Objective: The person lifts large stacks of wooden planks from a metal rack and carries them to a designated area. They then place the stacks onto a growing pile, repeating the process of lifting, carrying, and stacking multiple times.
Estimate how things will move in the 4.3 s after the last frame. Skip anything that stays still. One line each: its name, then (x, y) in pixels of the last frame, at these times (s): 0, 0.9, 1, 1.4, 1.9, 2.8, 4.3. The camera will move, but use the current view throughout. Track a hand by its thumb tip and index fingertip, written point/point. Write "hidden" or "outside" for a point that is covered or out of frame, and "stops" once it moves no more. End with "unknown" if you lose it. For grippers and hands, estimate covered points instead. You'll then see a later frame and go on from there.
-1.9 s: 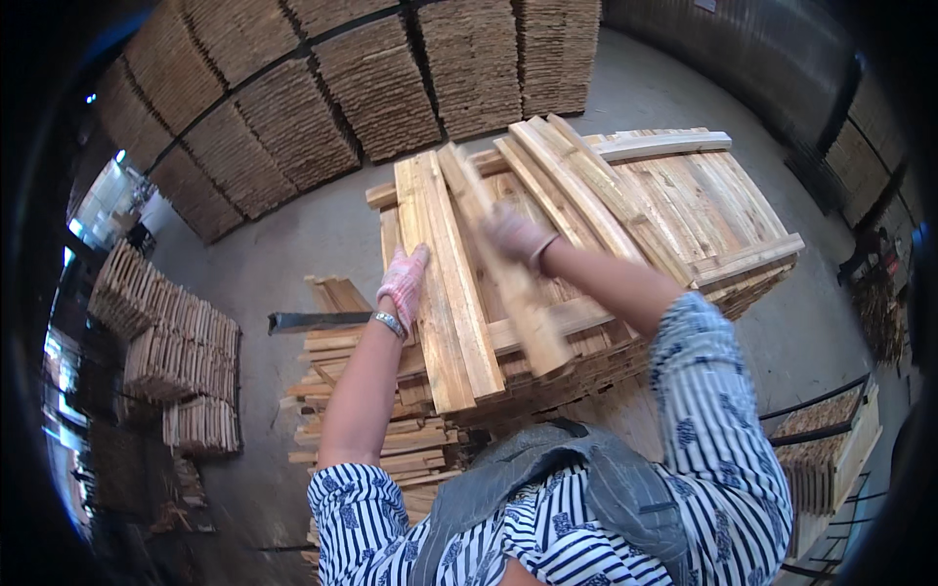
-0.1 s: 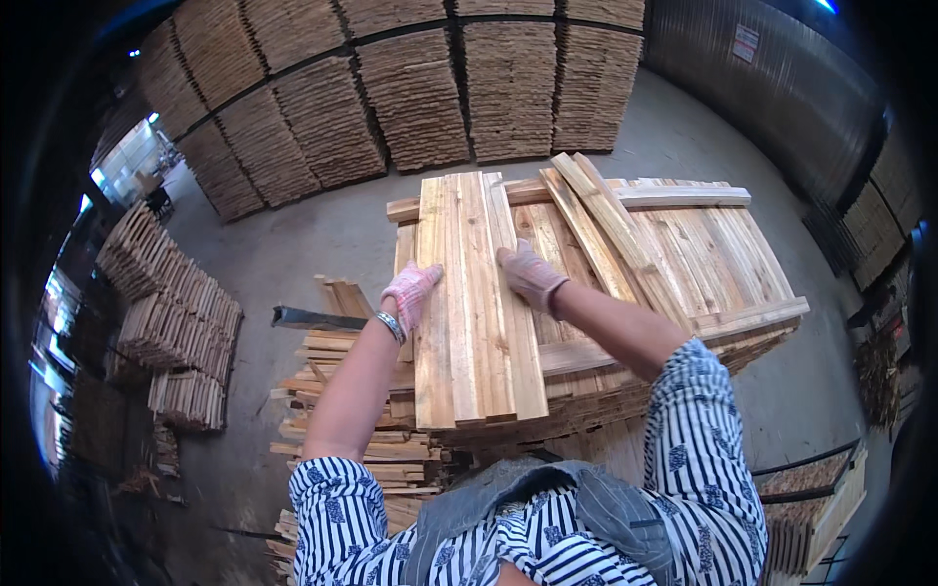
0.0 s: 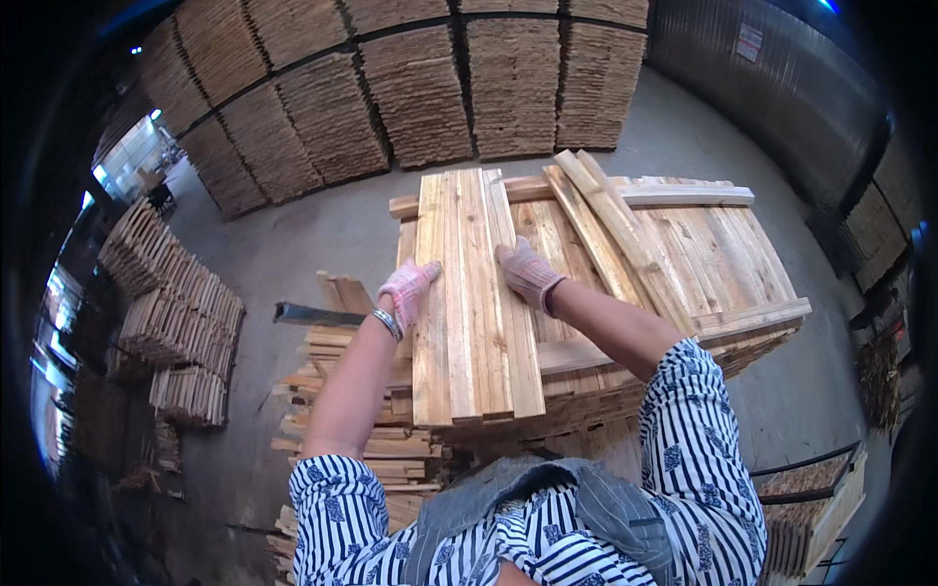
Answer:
pale wooden plank: (431, 299) (399, 304) (397, 305) (403, 300) (504, 237) (642, 559) hidden
set of side-by-side wooden planks: (485, 290) (453, 299) (452, 299) (457, 298) (458, 362) hidden (439, 298)
left hand: (440, 265)/(435, 265) (410, 271)/(401, 268) (411, 269)/(402, 267) (401, 264)/(399, 255) (475, 220)/(486, 192) (472, 249)/(452, 225) (476, 241)/(454, 218)
right hand: (514, 247)/(519, 243) (457, 261)/(487, 251) (460, 259)/(490, 248) (466, 252)/(495, 226) (489, 343)/(538, 273) (653, 552)/(644, 550) (665, 255)/(686, 219)

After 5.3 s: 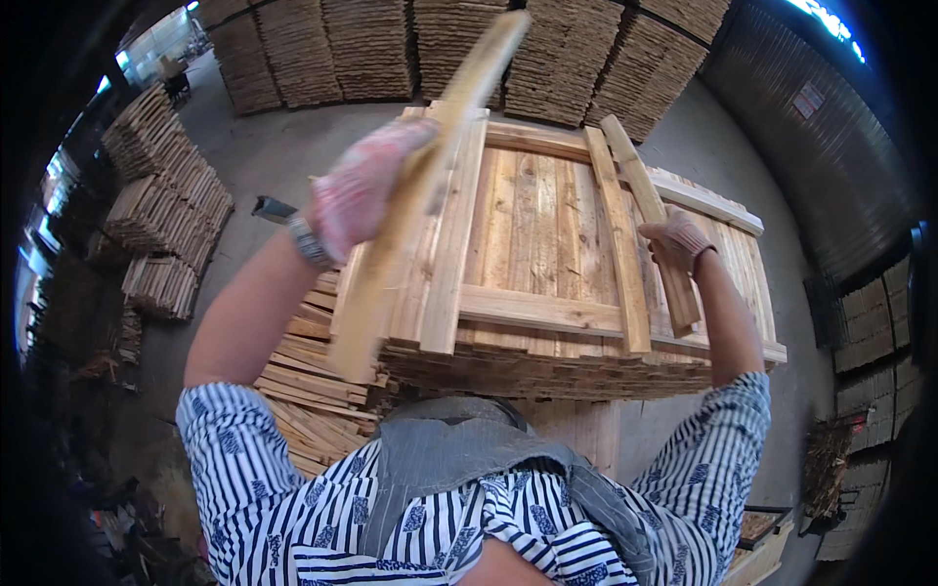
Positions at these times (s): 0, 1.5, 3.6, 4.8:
set of side-by-side wooden planks: (432, 242) (429, 223) hidden hidden
yellowish wooden plank: (418, 183) (369, 220) hidden hidden
orange-brown wooden plank: (623, 239) (503, 235) hidden hidden
light wooden plank: (654, 223) (477, 229) hidden hidden
left hand: (444, 134)/(448, 141) (386, 193)/(389, 205) (367, 519)/(367, 511) (329, 453)/(338, 470)
right hand: (640, 229)/(647, 234) (481, 206)/(509, 201) (345, 451)/(355, 445) (310, 446)/(321, 424)

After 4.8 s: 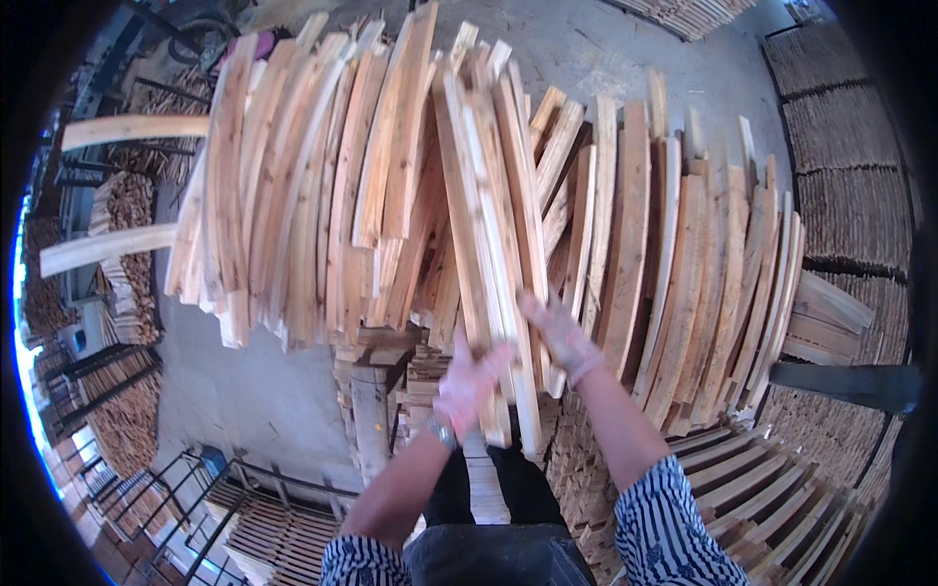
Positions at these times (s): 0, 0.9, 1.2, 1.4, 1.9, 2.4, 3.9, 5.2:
bundle of wooden planks: (491, 249) (607, 524) hidden hidden hidden hidden hidden hidden
left hand: (509, 355)/(456, 334) (558, 567)/(458, 443) unknown
right hand: (518, 304)/(541, 288) (601, 573)/(644, 422) unknown

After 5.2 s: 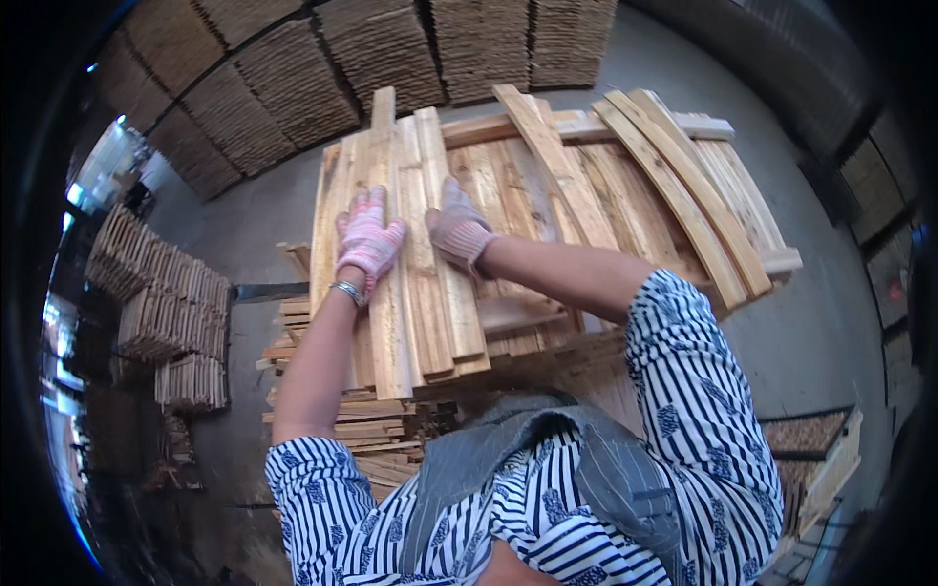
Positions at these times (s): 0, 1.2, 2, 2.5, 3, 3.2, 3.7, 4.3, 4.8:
bundle of wooden planks: (432, 249) (461, 238) (459, 235) (459, 235) (459, 235) (465, 240) (477, 228) stops
right hand: (430, 220)/(447, 189) (527, 189)/(539, 171) (666, 181)/(669, 150) (621, 195)/(641, 167) (543, 186)/(571, 171) (478, 218)/(513, 188) (606, 220)/(616, 180) (562, 174)/(571, 162) (671, 166)/(690, 156)

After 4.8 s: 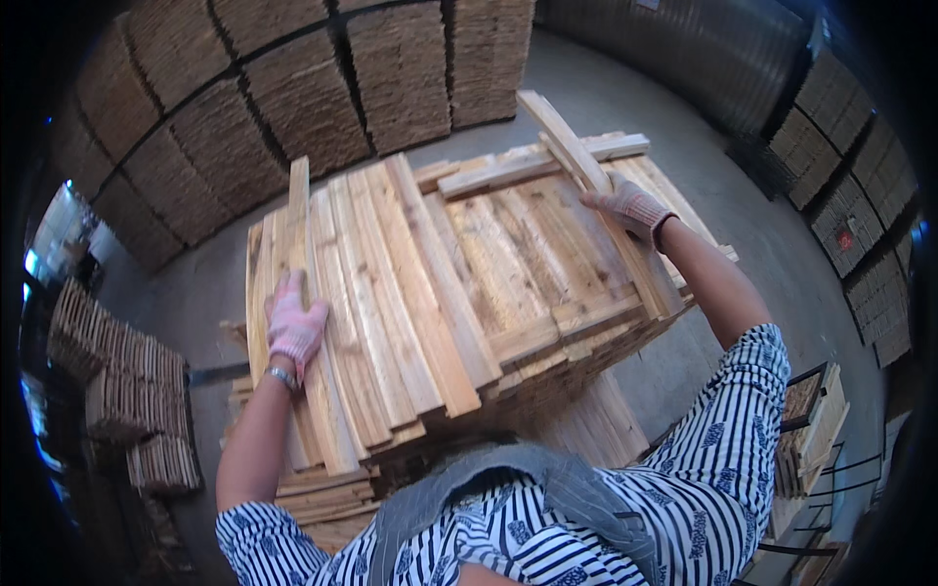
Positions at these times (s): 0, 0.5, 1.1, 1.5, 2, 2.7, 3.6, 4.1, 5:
bundle of wooden planks: hidden hidden hidden hidden outside outside outside outside (427, 576)
left hand: (320, 299)/(296, 271) (323, 302)/(300, 274) (328, 297)/(305, 267) (337, 290)/(315, 270) (281, 415)/(291, 365) outside outside outside outside
right hand: (580, 196)/(601, 179) (455, 249)/(476, 236) (515, 211)/(505, 195) (470, 226)/(493, 205) (452, 204)/(450, 181) (278, 541)/(272, 531) outside outside (423, 576)/(422, 560)

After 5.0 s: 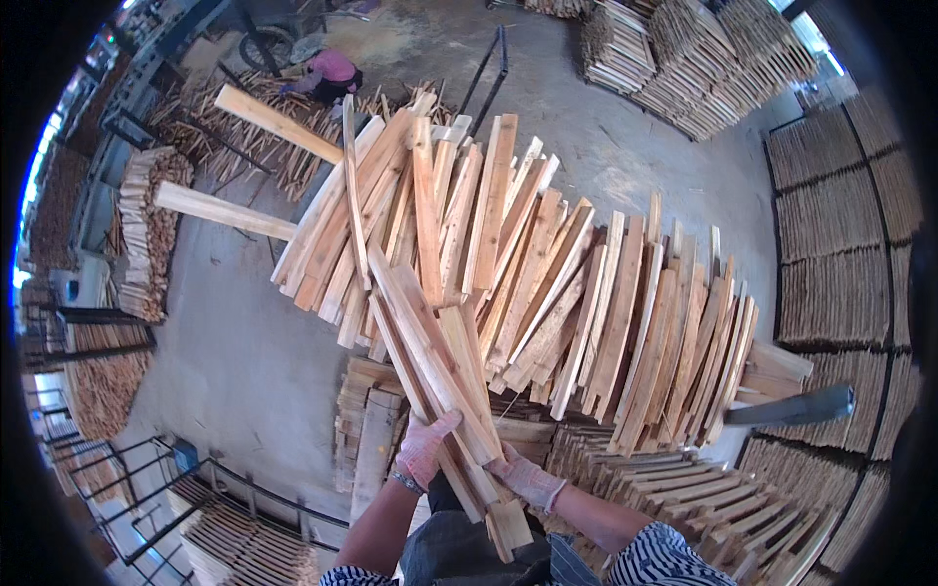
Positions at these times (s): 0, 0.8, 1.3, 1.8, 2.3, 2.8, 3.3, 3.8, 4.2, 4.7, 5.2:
bundle of wooden planks: (440, 388) (577, 286) (880, 439) hidden outside outside outside outside outside outside outside
left hand: (456, 410)/(441, 397) (599, 531)/(636, 467) unknown
right hand: (483, 462)/(491, 443) outside/(697, 526) unknown

